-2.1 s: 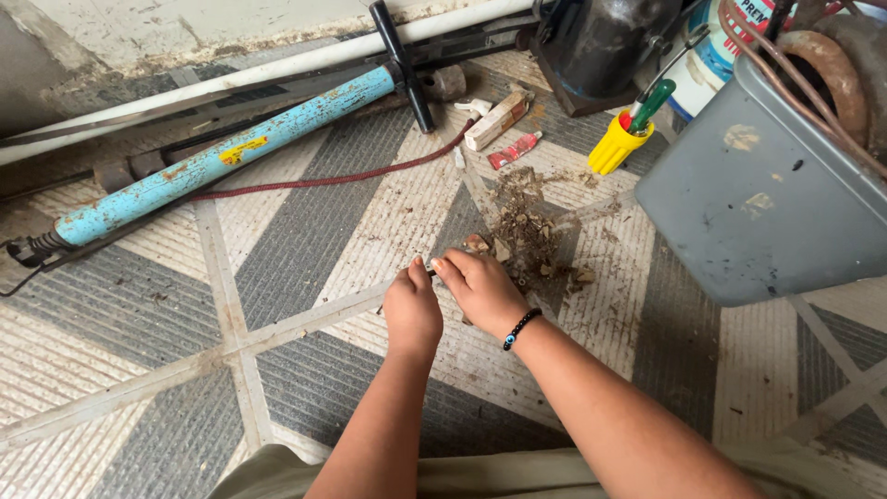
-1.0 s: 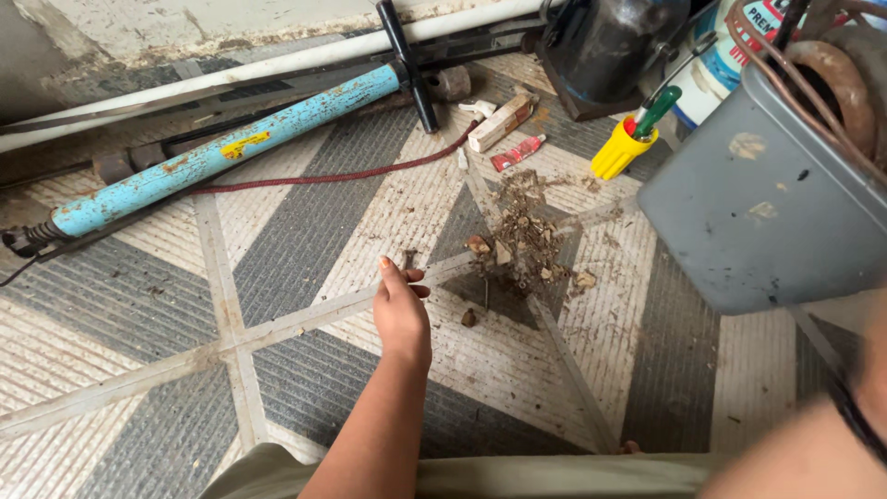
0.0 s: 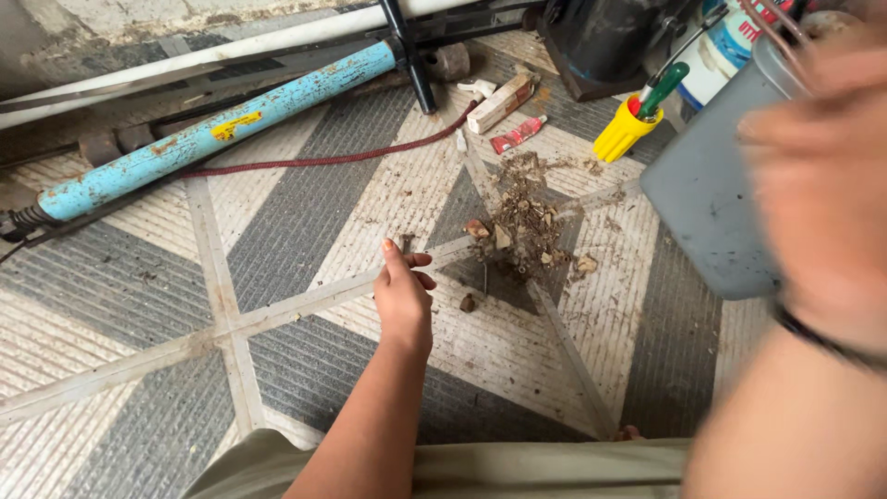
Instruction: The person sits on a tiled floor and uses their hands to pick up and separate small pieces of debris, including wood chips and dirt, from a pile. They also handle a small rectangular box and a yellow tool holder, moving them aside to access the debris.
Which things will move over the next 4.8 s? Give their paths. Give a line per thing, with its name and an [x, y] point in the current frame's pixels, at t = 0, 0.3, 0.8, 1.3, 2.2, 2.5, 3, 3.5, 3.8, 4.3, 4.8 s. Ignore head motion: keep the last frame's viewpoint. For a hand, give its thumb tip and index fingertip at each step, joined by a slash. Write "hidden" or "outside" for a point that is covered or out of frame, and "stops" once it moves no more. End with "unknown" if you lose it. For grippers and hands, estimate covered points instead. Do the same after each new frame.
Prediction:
small metal nut: hidden hidden hidden hidden hidden [481, 254] [475, 261] [470, 269] [460, 263] [458, 265] [452, 264]
left hand: [385, 244]/[429, 264] [388, 245]/[432, 268] [395, 245]/[439, 268] [396, 245]/[440, 269] [396, 244]/[439, 267] [432, 253]/[444, 270] [442, 264]/[450, 276] [447, 266]/[460, 263] [443, 261]/[456, 255] stops

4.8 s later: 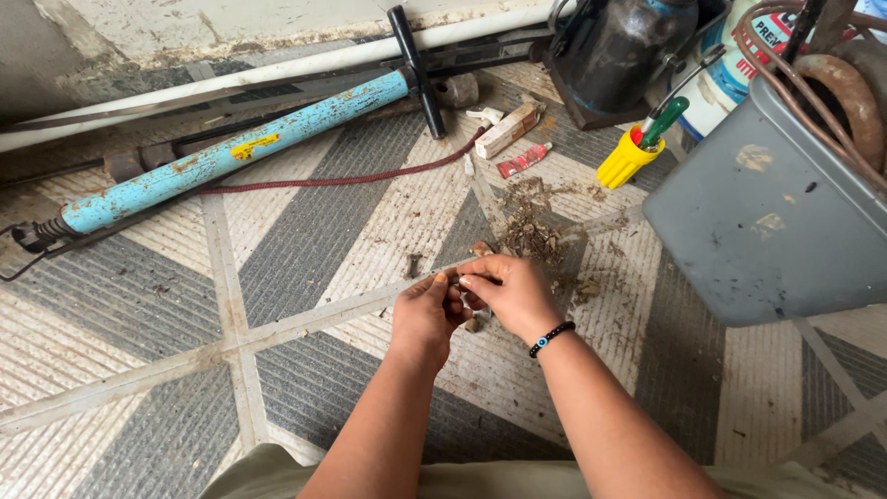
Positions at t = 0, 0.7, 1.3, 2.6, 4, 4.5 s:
small metal nut: [457, 280] [530, 283] hidden hidden hidden hidden
left hand: [442, 274]/[462, 274] [438, 277]/[456, 279] [439, 274]/[468, 304] [431, 276]/[454, 306] [443, 329]/[446, 325] [450, 296]/[452, 300]
right hand: [467, 280]/[462, 272] [530, 284]/[533, 282] [519, 295]/[527, 291] [486, 301]/[484, 290] [475, 308]/[472, 299] [481, 298]/[476, 289]

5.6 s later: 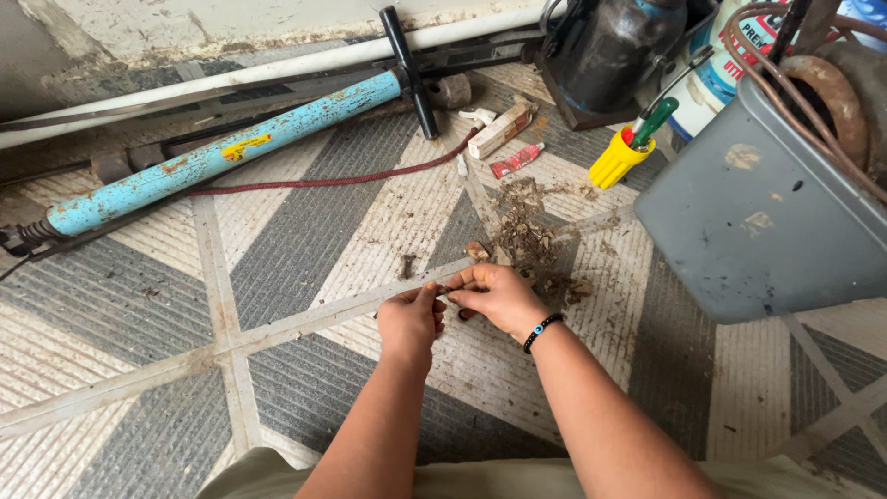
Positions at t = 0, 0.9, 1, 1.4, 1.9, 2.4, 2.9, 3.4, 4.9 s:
thin dark screw: [441, 290] [438, 293] [438, 293] [437, 288] [437, 284] [446, 277] [455, 264] [459, 276] [460, 276]
left hand: [434, 283]/[440, 295] [431, 285]/[436, 297] [431, 286]/[436, 297] [432, 280]/[434, 288] [433, 277]/[436, 283] [440, 273]/[441, 273] [447, 269]/[449, 269] [449, 271]/[458, 267] [454, 269]/[457, 272]
right hand: [454, 294]/[451, 288] [449, 300]/[445, 287] [450, 299]/[445, 287] [447, 289]/[446, 290] [446, 284]/[447, 287] [453, 282]/[448, 273] [470, 271]/[461, 253] [476, 279]/[467, 268] [473, 269]/[468, 279]

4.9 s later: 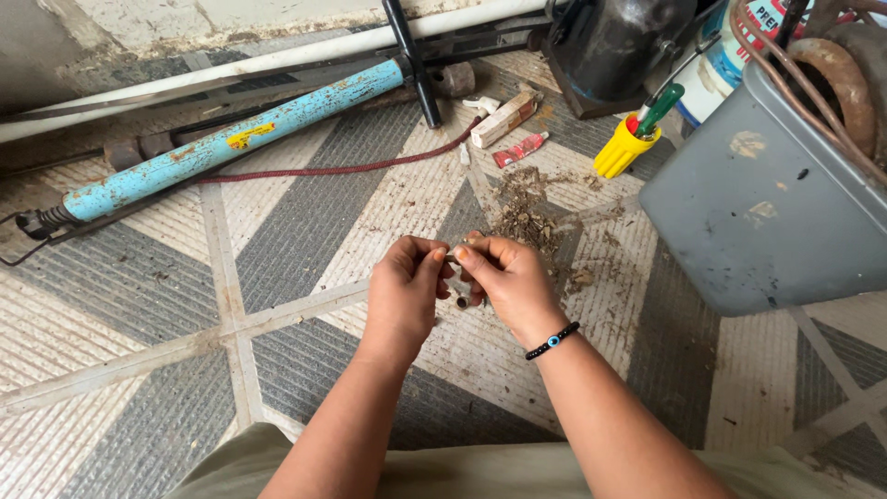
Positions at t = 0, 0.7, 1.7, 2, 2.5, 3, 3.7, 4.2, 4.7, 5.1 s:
left hand: [442, 250]/[446, 253] [448, 254]/[450, 253] [428, 247]/[437, 255] [430, 246]/[437, 253] [436, 248]/[442, 252] [444, 251]/[451, 252] [446, 248]/[448, 260] [441, 247]/[434, 272] stops
right hand: [462, 251]/[457, 261] [471, 244]/[462, 257] [465, 262]/[456, 245] [464, 263]/[455, 246] [465, 260]/[456, 253] [468, 250]/[464, 266] [463, 255]/[457, 264] [460, 258]/[454, 263] [454, 271]/[450, 256] [457, 267]/[453, 259]

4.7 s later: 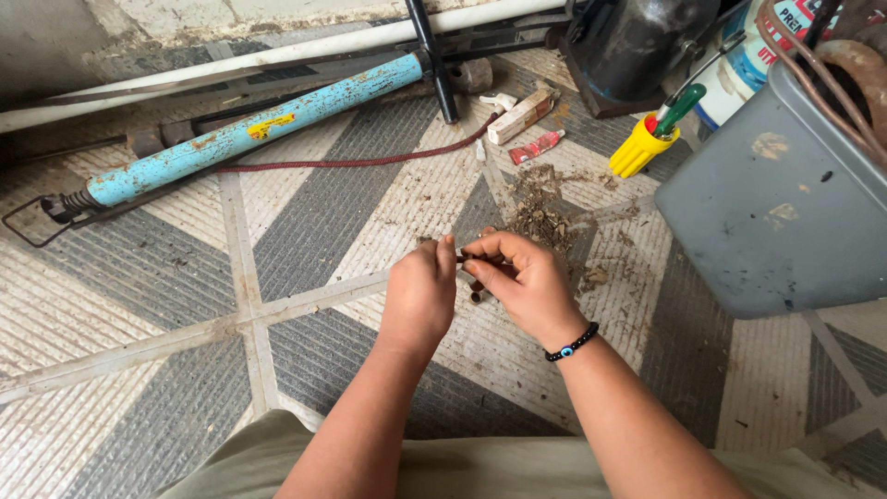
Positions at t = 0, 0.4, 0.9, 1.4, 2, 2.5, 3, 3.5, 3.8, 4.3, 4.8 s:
thin dark screw: [460, 258] [462, 256] [464, 255] [476, 247] [470, 253] [472, 248] [472, 249] [472, 246] [472, 248] stops
left hand: [449, 237]/[448, 264] [454, 238]/[454, 262] [459, 243]/[454, 261] [472, 244]/[459, 247] [461, 248]/[461, 241] [463, 244]/[464, 246] [467, 243]/[462, 251] [467, 243]/[461, 258] [466, 239]/[465, 259] [458, 233]/[458, 261] [453, 233]/[462, 271]
right hand: [474, 267]/[469, 252] [476, 263]/[473, 255] [476, 254]/[473, 263] [484, 238]/[483, 261] [493, 247]/[484, 242] [489, 250]/[485, 244] [484, 253]/[488, 241] [480, 254]/[485, 249] [479, 252]/[485, 246] [480, 255]/[484, 246] [482, 261]/[479, 249]

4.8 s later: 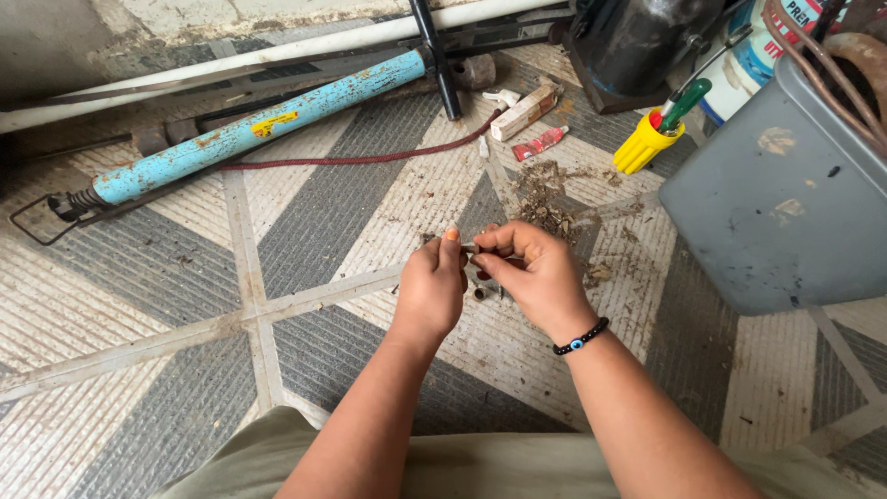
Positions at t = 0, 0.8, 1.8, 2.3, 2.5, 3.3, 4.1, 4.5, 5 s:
thin dark screw: [467, 248] [474, 250] [482, 246] [482, 246] [471, 253] [454, 261] [455, 248] [393, 240] [398, 247]
left hand: [455, 230]/[464, 268] [467, 235]/[466, 265] [478, 244]/[472, 255] [475, 242]/[474, 257] [463, 234]/[464, 270] [444, 239]/[455, 272] [443, 240]/[441, 251] [398, 244]/[410, 244] [403, 253]/[412, 250]
right hand: [484, 259]/[482, 246] [486, 253]/[482, 251] [492, 243]/[480, 260] [491, 248]/[482, 267] [481, 250]/[475, 271] [469, 266]/[462, 256] [484, 253]/[472, 254] [476, 262]/[465, 262] [443, 252]/[436, 247]

